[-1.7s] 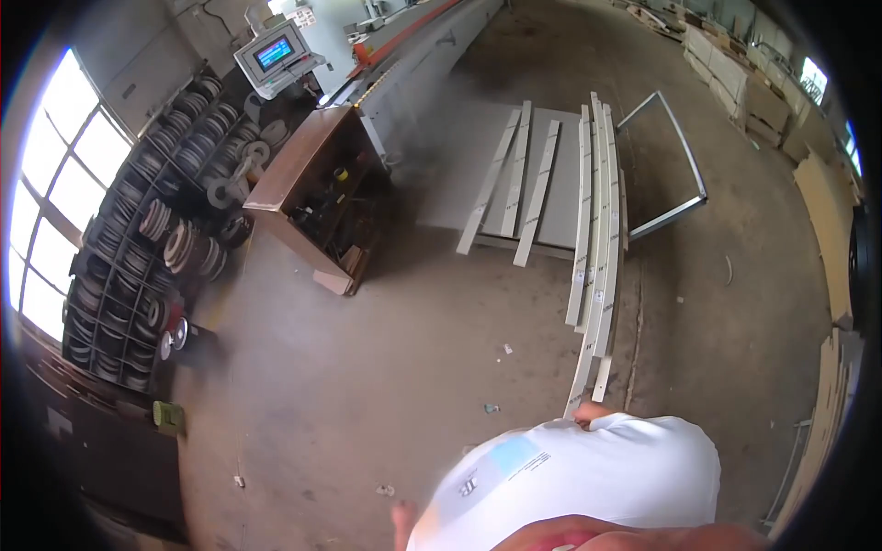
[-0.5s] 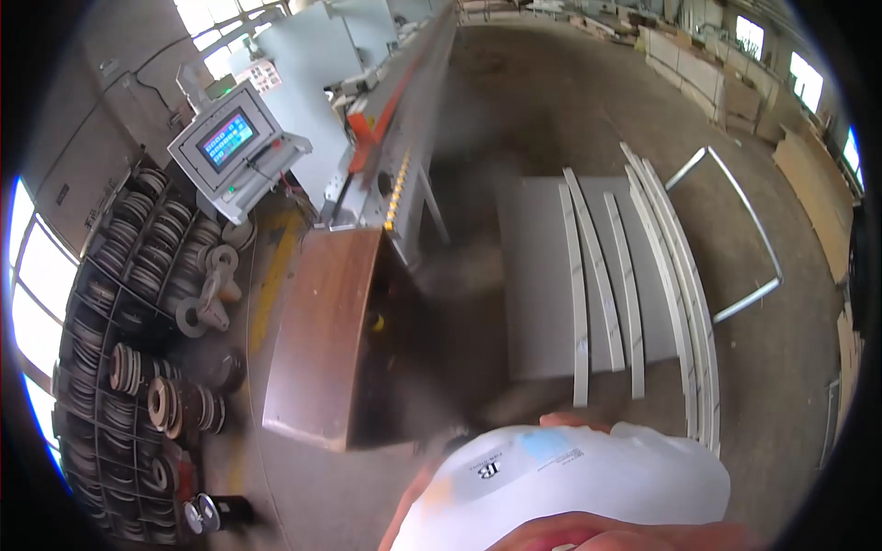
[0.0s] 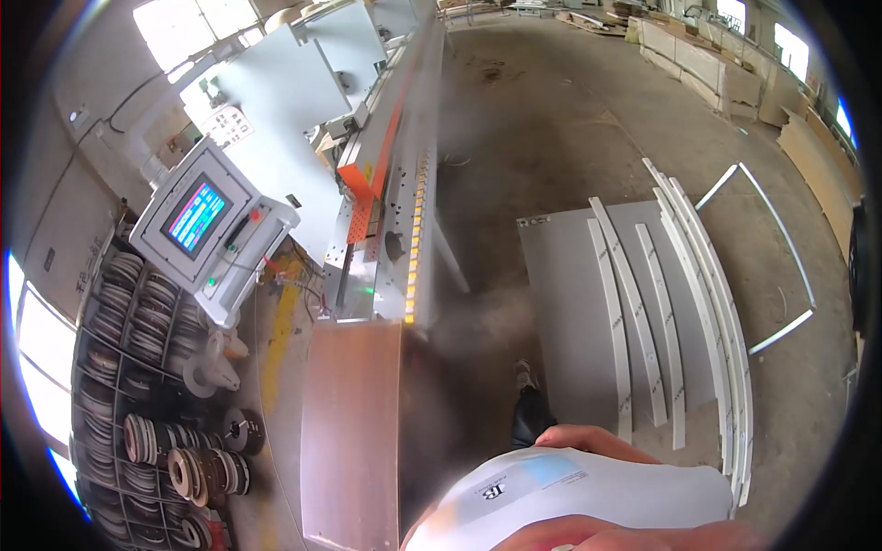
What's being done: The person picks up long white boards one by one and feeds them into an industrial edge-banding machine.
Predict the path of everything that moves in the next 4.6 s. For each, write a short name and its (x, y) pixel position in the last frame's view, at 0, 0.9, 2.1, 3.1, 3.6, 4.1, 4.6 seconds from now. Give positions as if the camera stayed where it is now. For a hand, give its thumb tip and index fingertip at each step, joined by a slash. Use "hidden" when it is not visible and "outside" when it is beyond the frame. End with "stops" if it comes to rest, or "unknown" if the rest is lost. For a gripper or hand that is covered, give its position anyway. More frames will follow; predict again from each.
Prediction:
long white board: (615, 328) (616, 293) (521, 286) (351, 340) (347, 346) (340, 343) (332, 348)
thin edge-banding scrap: hidden hidden hidden (536, 185) (496, 213) hidden hidden
left hand: (466, 488)/(465, 486) (482, 382)/(480, 385) (536, 291)/(546, 273) (357, 386)/(338, 368) (363, 332)/(350, 323) (366, 305)/(361, 297) (351, 298)/(348, 293)
right hand: (533, 450)/(538, 459) (617, 346)/(637, 338) (559, 288)/(555, 266) (518, 106)/(515, 109) (481, 264)/(470, 255) (384, 241)/(377, 230) (463, 263)/(460, 260)

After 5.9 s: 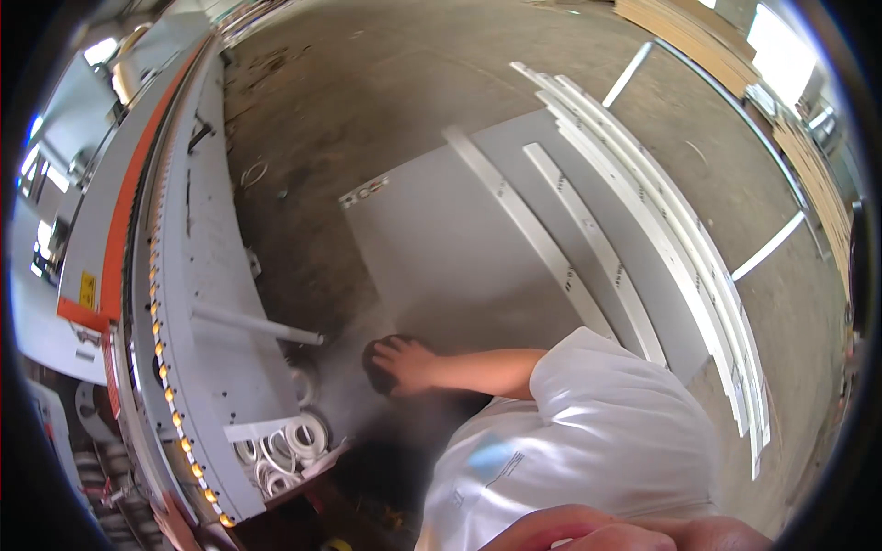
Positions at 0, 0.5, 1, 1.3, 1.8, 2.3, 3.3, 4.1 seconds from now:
long white board: hidden hidden hidden (161, 460) (164, 462) (143, 403) (135, 397) hidden
long white board: (540, 240) (540, 240) (540, 240) (540, 240) (540, 240) (540, 240) (561, 260) (288, 428)
left hand: (160, 495)/(150, 499) (172, 487)/(167, 497) (175, 493)/(173, 498) (174, 484)/(168, 500) (174, 475)/(165, 497) (158, 436)/(154, 457) (157, 459)/(147, 461) (360, 400)/(367, 380)
right hand: (397, 394)/(376, 356) (407, 402)/(382, 366) (409, 391)/(385, 358) (399, 380)/(380, 349) (395, 368)/(381, 345) (448, 321)/(445, 302) (575, 289)/(589, 274) (458, 333)/(436, 314)

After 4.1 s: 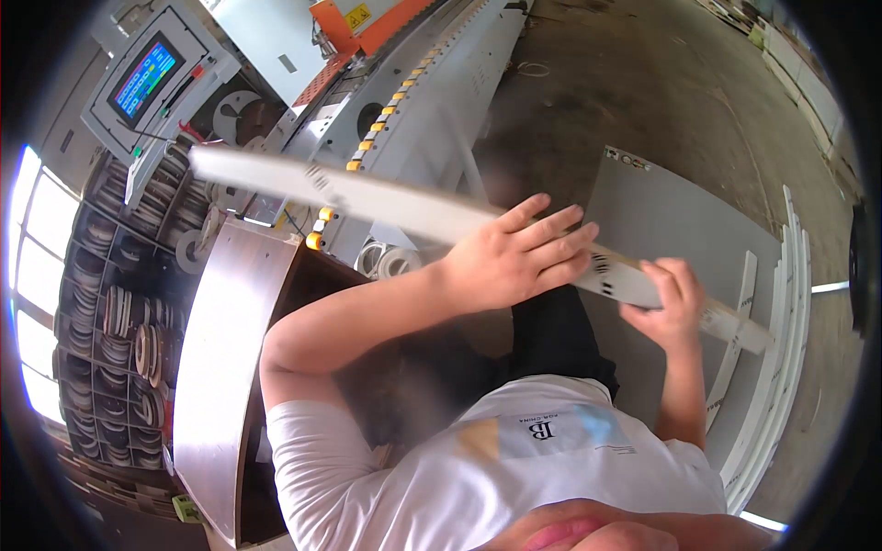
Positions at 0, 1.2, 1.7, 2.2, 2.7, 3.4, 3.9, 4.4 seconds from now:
long white board: (482, 227) (242, 255) (246, 226) (246, 212) (267, 176) (263, 174) (265, 170) (253, 193)
left hand: (548, 266)/(579, 255) (255, 241)/(245, 225) (276, 177)/(272, 181) (272, 173)/(269, 173) (273, 171)/(264, 173) (286, 154)/(260, 150) (296, 144)/(266, 150) (269, 196)/(237, 208)
right hand: (634, 298)/(646, 266) (516, 301)/(525, 299) (519, 303)/(527, 302) (518, 299)/(526, 301) (518, 299)/(527, 301) (518, 297)/(528, 299) (522, 291)/(529, 294) (525, 295)/(531, 296)

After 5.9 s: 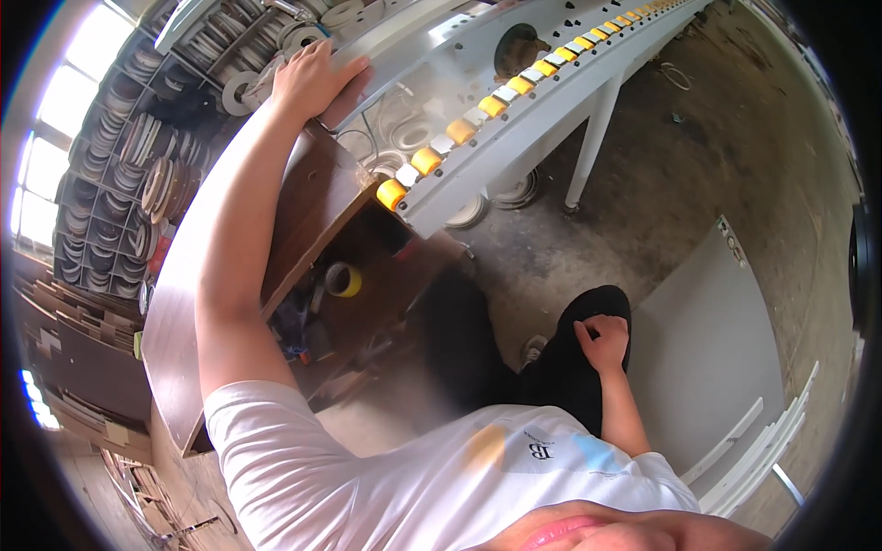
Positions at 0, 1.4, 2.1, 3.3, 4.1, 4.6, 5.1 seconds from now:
long white board: (726, 445) (726, 445) (726, 445) (627, 240) (239, 230) (258, 179) (266, 135)
left hand: (362, 61)/(327, 41) (451, 292)/(441, 271) (392, 215)/(383, 210) (613, 411)/(631, 404) (239, 219)/(233, 185) (326, 130)/(323, 104) (350, 62)/(343, 65)
right hand: (580, 325)/(586, 329) (631, 482)/(639, 497) (635, 470)/(642, 485) (651, 399)/(686, 391) (584, 346)/(590, 347) (565, 338)/(573, 337) (569, 333)/(576, 334)

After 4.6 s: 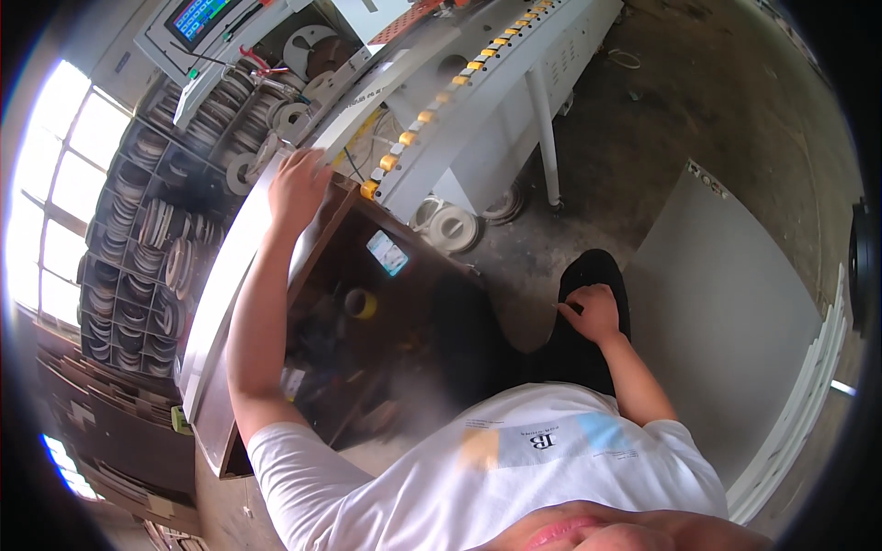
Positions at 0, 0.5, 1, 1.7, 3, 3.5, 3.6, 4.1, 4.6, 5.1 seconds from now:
long white board: (283, 186) (281, 173) (290, 156) (313, 122) (290, 167) (299, 153) (309, 133) (344, 86) (357, 74) (371, 65)
left hand: (323, 170)/(318, 152) (332, 120)/(327, 124) (331, 117)/(325, 117) (341, 108)/(318, 99) (228, 283)/(224, 280) (259, 225)/(258, 225) (268, 213)/(268, 212) (318, 160)/(318, 161) (342, 121)/(342, 121) (320, 115)/(314, 118)
right hand: (563, 306)/(571, 304) (565, 301)/(573, 301) (567, 298)/(573, 299) (564, 299)/(571, 301) (563, 299)/(570, 301) (563, 302)/(571, 303) (564, 301)/(571, 301) (564, 298)/(571, 298) (560, 298)/(568, 299) (606, 305)/(609, 310)

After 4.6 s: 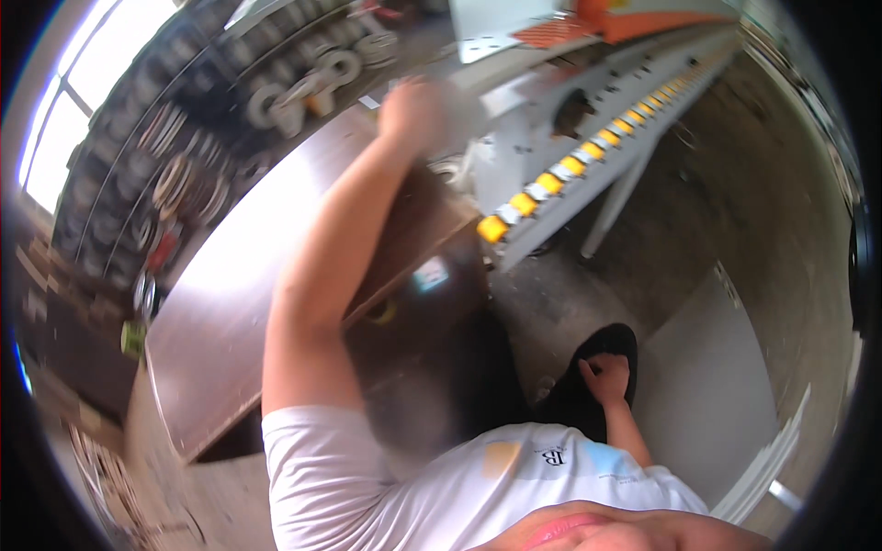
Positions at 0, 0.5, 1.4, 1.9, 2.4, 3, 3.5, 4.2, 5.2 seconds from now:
long white board: (510, 66) (491, 52) hidden hidden hidden hidden hidden hidden hidden
stack of long white boards: (769, 466) (769, 466) (769, 466) outside outside outside outside (658, 533) (658, 533)
shorter white board: hidden hidden hidden hidden hidden outside outside outside (421, 17)
left hand: (450, 103)/(448, 101) (423, 82)/(411, 81) (662, 316)/(660, 311) (655, 340)/(654, 332) (632, 360)/(631, 353) (617, 401)/(620, 396) (583, 466)/(590, 465) (538, 416)/(556, 416) (326, 58)/(332, 40)
right hand: (584, 365)/(591, 367) (623, 386)/(622, 390) outside outside outside outside outside outside (525, 355)/(552, 325)

